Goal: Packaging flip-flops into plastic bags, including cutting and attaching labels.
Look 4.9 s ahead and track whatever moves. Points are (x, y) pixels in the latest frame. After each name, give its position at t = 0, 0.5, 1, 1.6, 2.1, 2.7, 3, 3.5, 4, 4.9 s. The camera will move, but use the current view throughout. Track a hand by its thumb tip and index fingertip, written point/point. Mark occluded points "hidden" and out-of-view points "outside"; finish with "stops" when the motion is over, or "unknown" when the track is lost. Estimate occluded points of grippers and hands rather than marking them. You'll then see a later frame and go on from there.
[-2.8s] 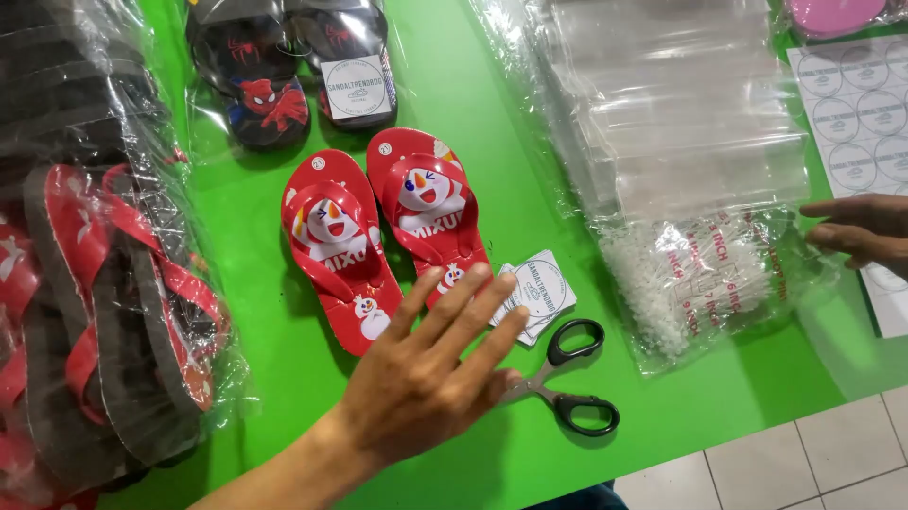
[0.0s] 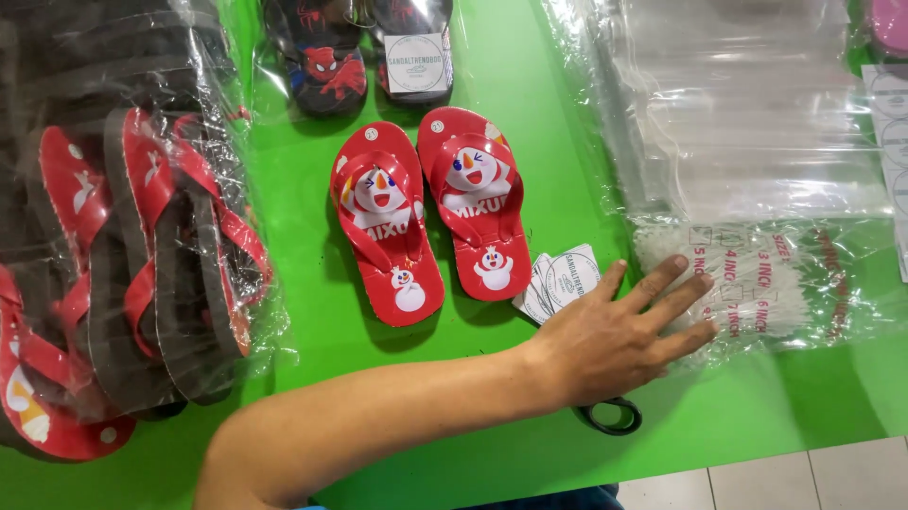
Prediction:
black-handled scissors: (596, 411) (596, 411) (596, 411) (596, 411) (596, 411) (589, 380) (592, 377) (583, 376) (600, 347) (483, 255)
thin white plastic tag fastener: hidden hidden (468, 198) (420, 222) (436, 254) (388, 290) (395, 315) (433, 276) (417, 278) (449, 283)
left hand: (662, 358)/(715, 322) (688, 365)/(707, 260) (400, 244)/(413, 200) (377, 250)/(400, 227) (400, 268)/(429, 252) (399, 291)/(417, 263) (389, 292)/(401, 282) (423, 258)/(420, 270) (414, 288)/(412, 280) (445, 295)/(439, 290)

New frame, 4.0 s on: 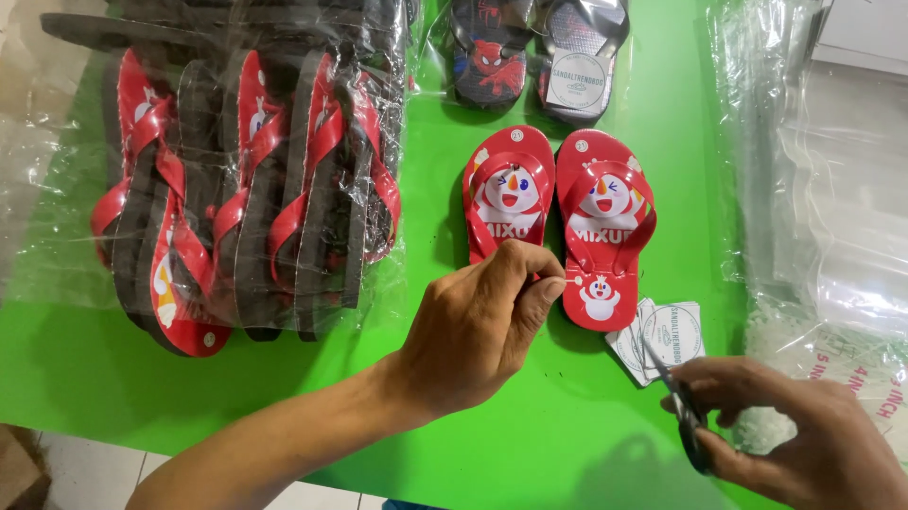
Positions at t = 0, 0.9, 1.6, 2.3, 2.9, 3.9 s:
black-handled scissors: (680, 401) (625, 275) (619, 328) (619, 339) (623, 335) (657, 318)
thin white plastic tag fastener: (558, 279) (572, 292) (558, 285) (560, 294) (564, 284) (581, 301)
left hand: (555, 288)/(549, 279) (573, 303)/(562, 296) (551, 292)/(544, 287) (561, 310)/(556, 294) (561, 297)/(559, 278) (579, 312)/(576, 305)
right hand: (690, 455)/(671, 374) (579, 299)/(618, 255) (573, 372)/(607, 303) (567, 372)/(608, 315) (571, 366)/(613, 315) (586, 313)/(606, 282)

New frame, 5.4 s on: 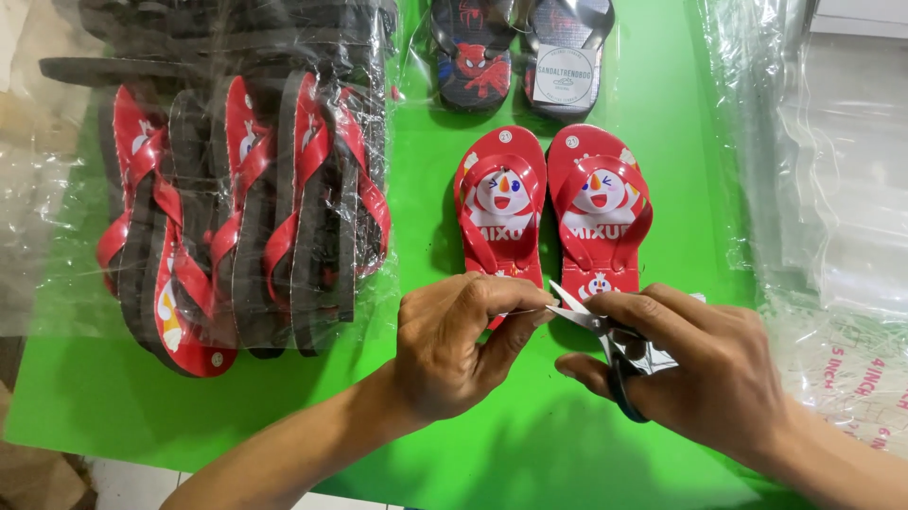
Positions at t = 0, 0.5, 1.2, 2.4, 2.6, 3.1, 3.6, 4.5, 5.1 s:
black-handled scissors: (610, 337) (607, 347) (619, 345) (600, 354) (605, 344) (611, 341) (614, 342) (637, 322) (656, 296)
thin white plastic tag fastener: (536, 310) (527, 317) (528, 314) (529, 321) (527, 315) (529, 315) (536, 309) (556, 313) (580, 325)
left hand: (546, 313)/(537, 301) (547, 319)/(538, 306) (546, 317)/(538, 305) (546, 320)/(535, 308) (547, 319)/(542, 305) (542, 326)/(550, 312) (552, 326)/(546, 309) (558, 323)/(551, 311) (579, 341)/(564, 334)
right hand: (563, 368)/(595, 307) (561, 378)/(597, 320) (568, 393)/(602, 317) (548, 404)/(584, 328) (554, 384)/(595, 310) (562, 373)/(602, 306) (564, 387)/(604, 315) (579, 343)/(592, 307) (591, 326)/(595, 285)

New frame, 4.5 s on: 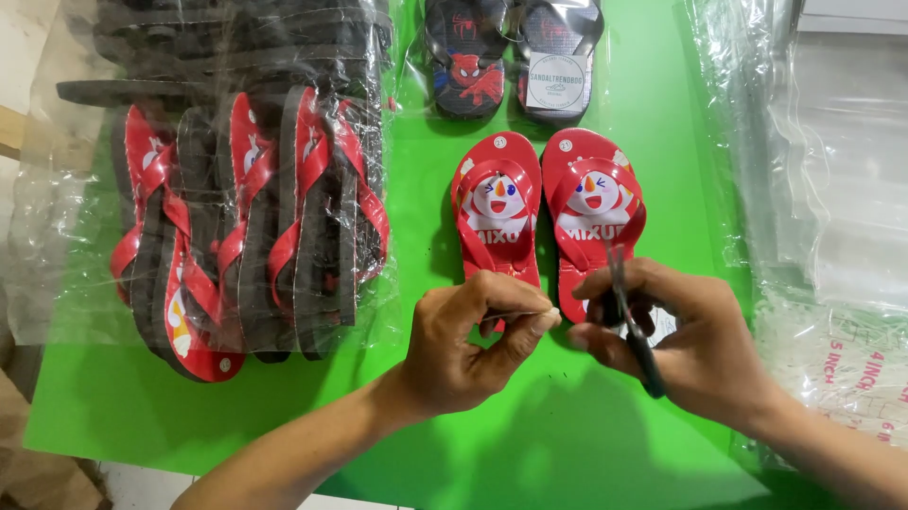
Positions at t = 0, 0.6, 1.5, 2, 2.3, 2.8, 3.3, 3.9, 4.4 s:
black-handled scissors: (629, 320) (644, 294) (617, 314) (599, 323) (603, 328) (616, 334) (618, 326) (612, 339) (608, 342)
thin white plastic tag fastener: (546, 313) (570, 324) (546, 299) (539, 311) (541, 311) (548, 314) (549, 306) (547, 318) (550, 315)
left hand: (548, 322)/(541, 311) (568, 339)/(554, 333) (544, 310)/(541, 316) (546, 323)/(543, 323) (548, 329)/(550, 323) (550, 321)/(543, 317) (547, 310)/(546, 307) (552, 326)/(554, 313) (558, 324)/(554, 323)
right hand: (572, 342)/(585, 306) (582, 325)/(585, 285) (581, 319)/(599, 274) (599, 310)/(596, 292) (586, 324)/(597, 301) (583, 347)/(603, 309) (634, 312)/(615, 306) (576, 349)/(607, 314) (576, 347)/(614, 326)

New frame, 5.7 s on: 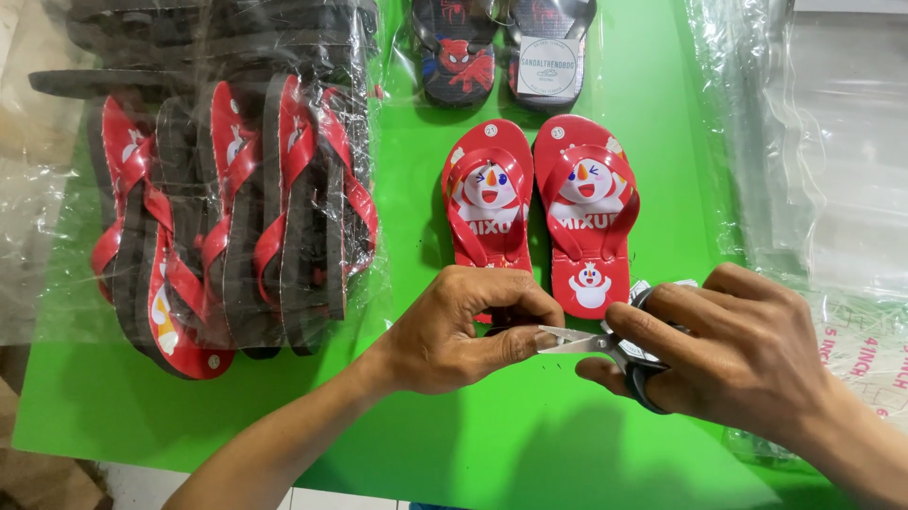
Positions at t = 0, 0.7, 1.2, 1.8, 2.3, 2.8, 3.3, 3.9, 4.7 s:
black-handled scissors: (614, 350) (615, 348) (657, 312) (633, 305) (645, 300) (604, 308) (605, 315) (612, 323) (610, 321)
thin white plastic tag fastener: (558, 339) (550, 333) (569, 329) (567, 322) (574, 315) (547, 301) (546, 310) (556, 314) (548, 312)
left hand: (552, 338)/(559, 335) (553, 337)/(561, 334) (563, 322)/(562, 322) (555, 319)/(548, 331) (567, 326)/(565, 325) (549, 312)/(546, 314) (552, 321)/(551, 318) (556, 327)/(556, 327) (545, 316)/(544, 316)
right hand: (583, 374)/(614, 321) (585, 359)/(616, 324) (599, 340)/(609, 300) (588, 332)/(582, 291) (591, 313)/(591, 284) (590, 297)/(593, 277) (589, 315)/(598, 286) (593, 322)/(608, 295) (584, 331)/(607, 298)

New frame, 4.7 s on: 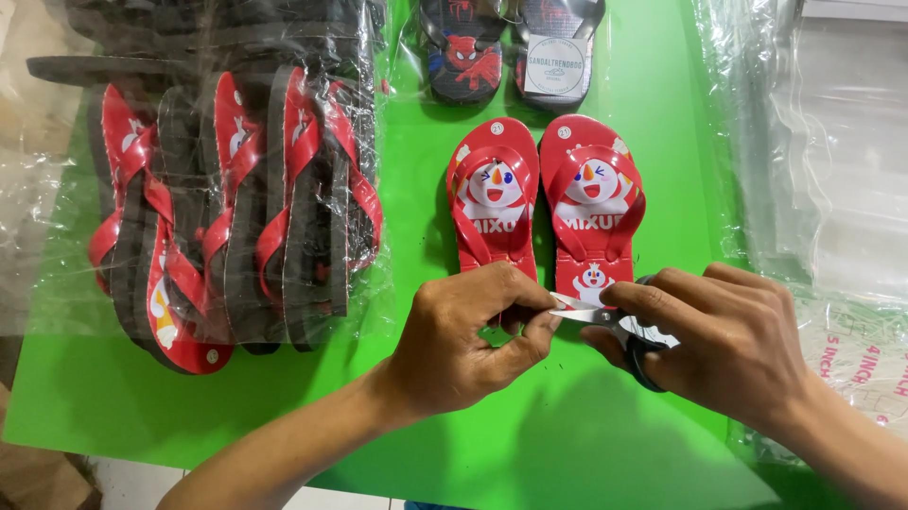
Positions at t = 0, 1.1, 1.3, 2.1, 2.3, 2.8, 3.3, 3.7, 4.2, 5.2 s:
black-handled scissors: (613, 322) (620, 326) (619, 329) (624, 336) (624, 338) (626, 338) (621, 338) (630, 322) (741, 154) (684, 151)
left hand: (551, 315)/(550, 315) (558, 311)/(564, 305) (555, 311)/(565, 309) (559, 318)/(568, 319) (561, 322)/(567, 316) (560, 321)/(568, 319) (558, 319)/(564, 320) (562, 315)/(564, 312) (550, 300)/(547, 297) (564, 308)/(555, 299)
right hand: (587, 331)/(611, 298) (582, 334)/(618, 304) (582, 343)/(617, 305) (587, 350)/(624, 308) (587, 348)/(629, 312) (586, 342)/(630, 318) (580, 356)/(620, 315) (589, 332)/(623, 306) (714, 210)/(746, 141) (576, 333)/(567, 303)

